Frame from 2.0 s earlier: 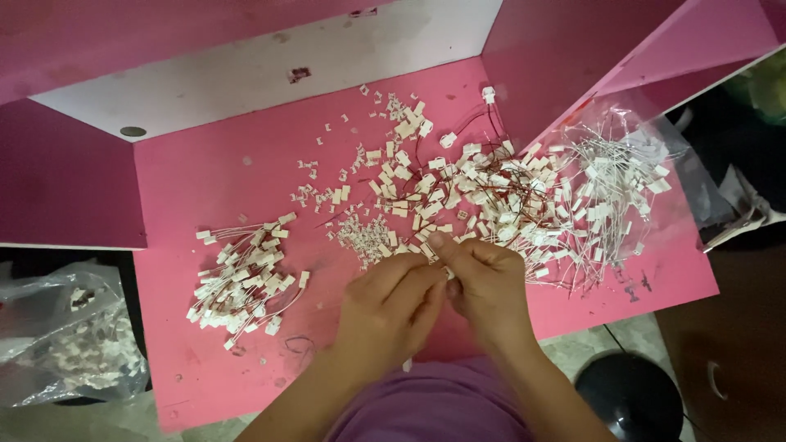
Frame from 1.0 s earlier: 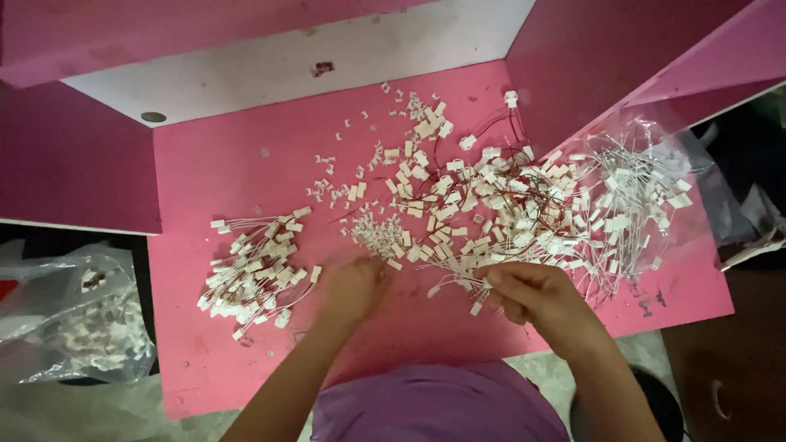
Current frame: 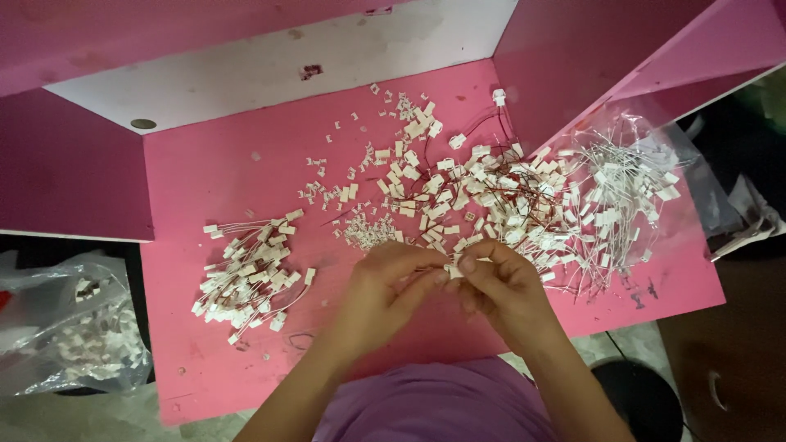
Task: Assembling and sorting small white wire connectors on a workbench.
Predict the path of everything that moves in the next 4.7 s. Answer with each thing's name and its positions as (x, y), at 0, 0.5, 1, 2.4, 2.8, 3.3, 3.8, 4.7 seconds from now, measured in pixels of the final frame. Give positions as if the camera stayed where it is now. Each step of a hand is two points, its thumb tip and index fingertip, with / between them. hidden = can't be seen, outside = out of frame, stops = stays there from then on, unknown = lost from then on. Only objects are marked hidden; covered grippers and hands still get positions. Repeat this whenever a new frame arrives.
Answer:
white connector with red and white wires: (447, 270) (447, 270) (444, 274) (432, 283) (383, 267) hidden hidden hidden
white plug with red wires: hidden hidden hidden hidden hidden hidden (424, 266) (462, 243)
left hand: (440, 278)/(440, 260) (436, 283)/(433, 267) (419, 288)/(423, 270) (418, 294)/(428, 272) (369, 280)/(374, 262) (355, 276)/(358, 263) (424, 253)/(419, 251) (461, 251)/(457, 250)
right hand: (470, 262)/(462, 265) (465, 260)/(464, 268) (459, 267)/(460, 272) (454, 262)/(450, 279) (454, 256)/(452, 268) (463, 309)/(474, 308) (436, 275)/(436, 270) (492, 231)/(482, 231)

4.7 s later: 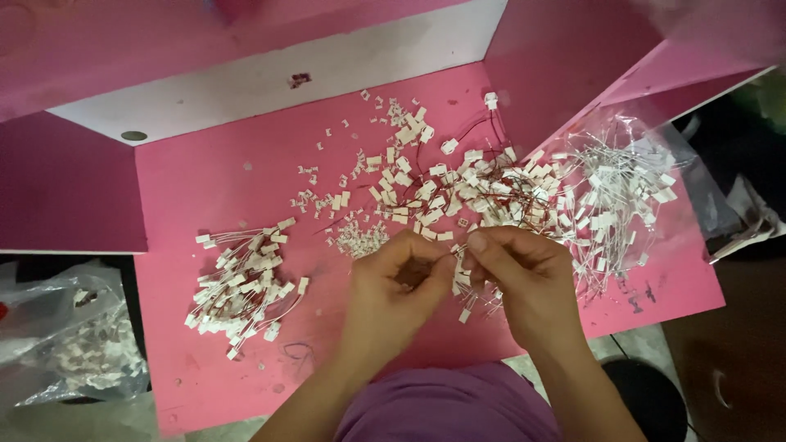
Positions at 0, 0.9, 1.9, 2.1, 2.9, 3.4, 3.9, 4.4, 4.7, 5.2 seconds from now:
white plug with red wires: (450, 254) (390, 302) (395, 328) hidden hidden hidden hidden hidden hidden (411, 320)
small white connector housing: hidden hidden (470, 253) (472, 255) (457, 257) (460, 256) (451, 258) (454, 256) (437, 258) (441, 273)
left hand: (448, 263)/(445, 262) (408, 252)/(409, 257) (427, 275)/(427, 279) (428, 280)/(427, 282) (430, 261)/(429, 268) (431, 254)/(433, 262) (430, 267)/(431, 268) (433, 265)/(437, 267) (424, 263)/(422, 264) (355, 274)/(348, 277)
right hand: (481, 242)/(471, 242) (457, 232)/(450, 225) (477, 261)/(477, 247) (476, 269)/(468, 250) (456, 266)/(447, 251) (460, 269)/(452, 248) (472, 256)/(457, 242) (474, 249)/(463, 240) (457, 254)/(447, 243) (451, 271)/(444, 270)

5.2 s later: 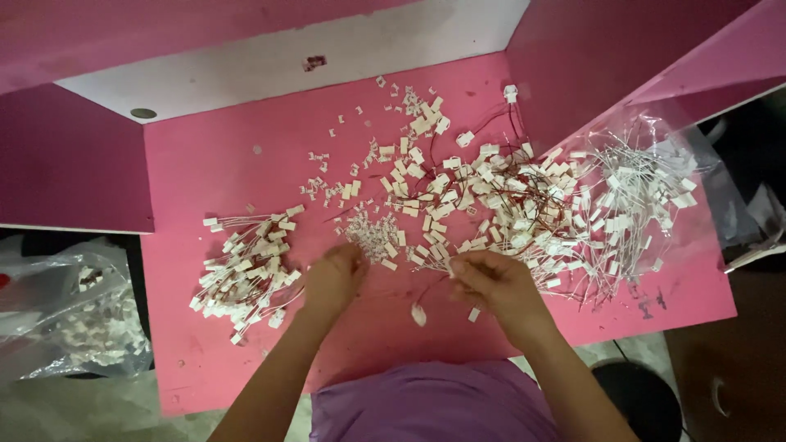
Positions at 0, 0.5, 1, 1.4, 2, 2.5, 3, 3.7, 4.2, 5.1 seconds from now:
white plug with red wires: (419, 314) (409, 316) (409, 279) (448, 303) (492, 330) (471, 335) (453, 364) (420, 347) (419, 387) (448, 334)
small white connector housing: (452, 268) (438, 269) (452, 257) (452, 257) hidden hidden (449, 298) (472, 304) (467, 331) (516, 295)
white plug with white wires: hidden hidden hidden hidden hidden (427, 262) (431, 277) (446, 276) (440, 270) (493, 251)
left hand: (363, 265)/(355, 267) (428, 273)/(436, 255) (441, 267)/(443, 246) (440, 269)/(445, 247) (422, 271)/(428, 258) (402, 267)/(399, 276) (433, 258)/(440, 256) (434, 256)/(440, 251) (430, 230)/(437, 226) (472, 277)/(470, 279)
right hand: (462, 267)/(454, 265) (447, 264)/(439, 269) (471, 251)/(462, 247) (470, 251)/(464, 250) (506, 257)/(499, 266) (472, 277)/(466, 263) (441, 279)/(433, 285) (460, 278)/(453, 271) (447, 307)/(437, 306) (516, 248)/(504, 250)

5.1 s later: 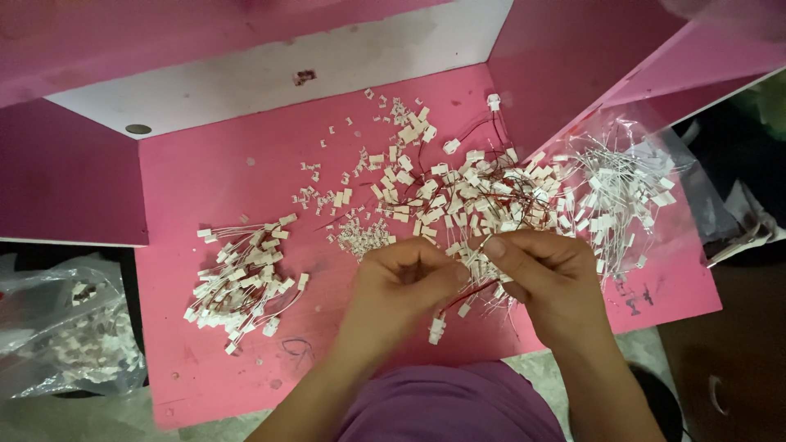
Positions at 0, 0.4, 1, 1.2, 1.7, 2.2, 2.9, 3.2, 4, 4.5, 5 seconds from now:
white plug with red wires: (437, 329) (436, 325) (434, 312) hidden hidden hidden (445, 305) (427, 310) hidden hidden hidden
small white connector housing: (501, 290) (500, 291) (483, 265) (485, 269) (473, 275) (469, 278) (465, 281) (446, 286) (443, 275) hidden hidden
white plug with white wires: (478, 248) hidden hidden hidden hidden hidden (414, 323) (395, 319) (408, 304) (416, 294) (413, 304)
left hand: (458, 273)/(456, 275) (457, 277)/(453, 279) (457, 287)/(448, 292) (456, 280)/(443, 288) (459, 276)/(444, 283) (455, 269)/(447, 276) (364, 267)/(359, 263) (379, 276)/(368, 268) (423, 273)/(433, 257) (358, 263)/(363, 259) (393, 261)/(394, 255)
right hand: (500, 244)/(488, 247) (486, 247)/(483, 252) (499, 241)/(481, 252) (499, 242)/(480, 254) (473, 246)/(463, 237) (469, 245)/(459, 243) (468, 259)/(456, 277) (442, 270)/(437, 282) (445, 261)/(435, 266) (467, 295)/(461, 291) (471, 268)/(462, 278)

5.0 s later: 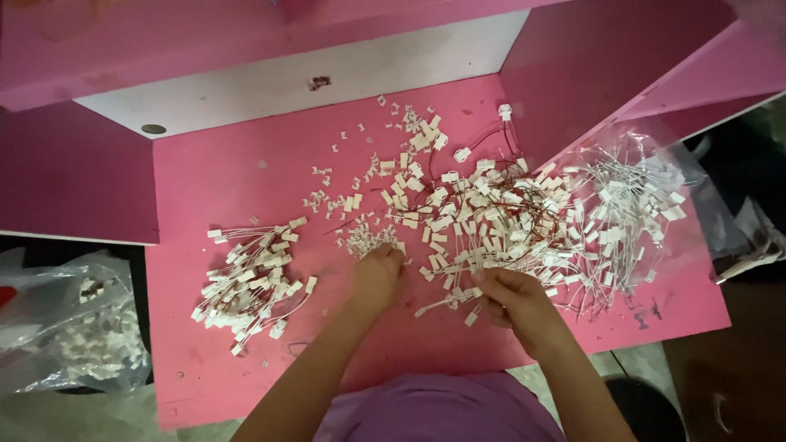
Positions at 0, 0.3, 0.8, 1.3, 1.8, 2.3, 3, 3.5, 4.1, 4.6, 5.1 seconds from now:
white plug with red wires: hidden hidden hidden hidden hidden hidden hidden (440, 250) (430, 307) (438, 334) (457, 328)
left hand: (400, 268)/(401, 261) (423, 274)/(424, 262) (420, 288)/(422, 270) (439, 294)/(446, 274) (443, 296)/(449, 274) (437, 301)/(442, 282) (328, 279)/(324, 269) (424, 236)/(432, 249) (422, 238)/(425, 242) (452, 273)/(448, 277) (451, 280)/(454, 278)
right hand: (479, 277)/(470, 287) (439, 276)/(434, 277) (438, 282)/(430, 283) (470, 276)/(460, 278) (467, 278)/(460, 281) (450, 283)/(445, 288) (443, 200)/(429, 190) (441, 260)/(439, 241) (441, 294)/(437, 289) (475, 258)/(460, 254) (477, 258)/(463, 251)

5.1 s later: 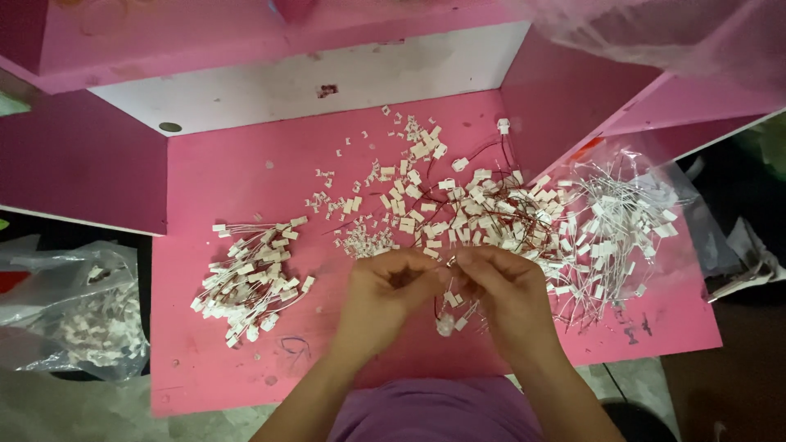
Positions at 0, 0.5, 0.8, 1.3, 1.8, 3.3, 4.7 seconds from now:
white plug with red wires: (445, 325) (432, 324) (434, 331) (404, 322) (399, 320) hidden hidden
small white connector housing: hidden hidden hidden hidden hidden (458, 277) (435, 273)
left hand: (441, 278)/(444, 276) (433, 272)/(438, 271) (432, 272)/(439, 274) (427, 273)/(434, 273) (411, 266)/(419, 267) (425, 296)/(426, 294) (412, 283)/(414, 286)
right hand: (467, 259)/(456, 253) (461, 258)/(450, 263) (459, 260)/(449, 259) (475, 243)/(461, 250) (465, 258)/(464, 253) (473, 264)/(450, 269) (447, 266)/(429, 266)

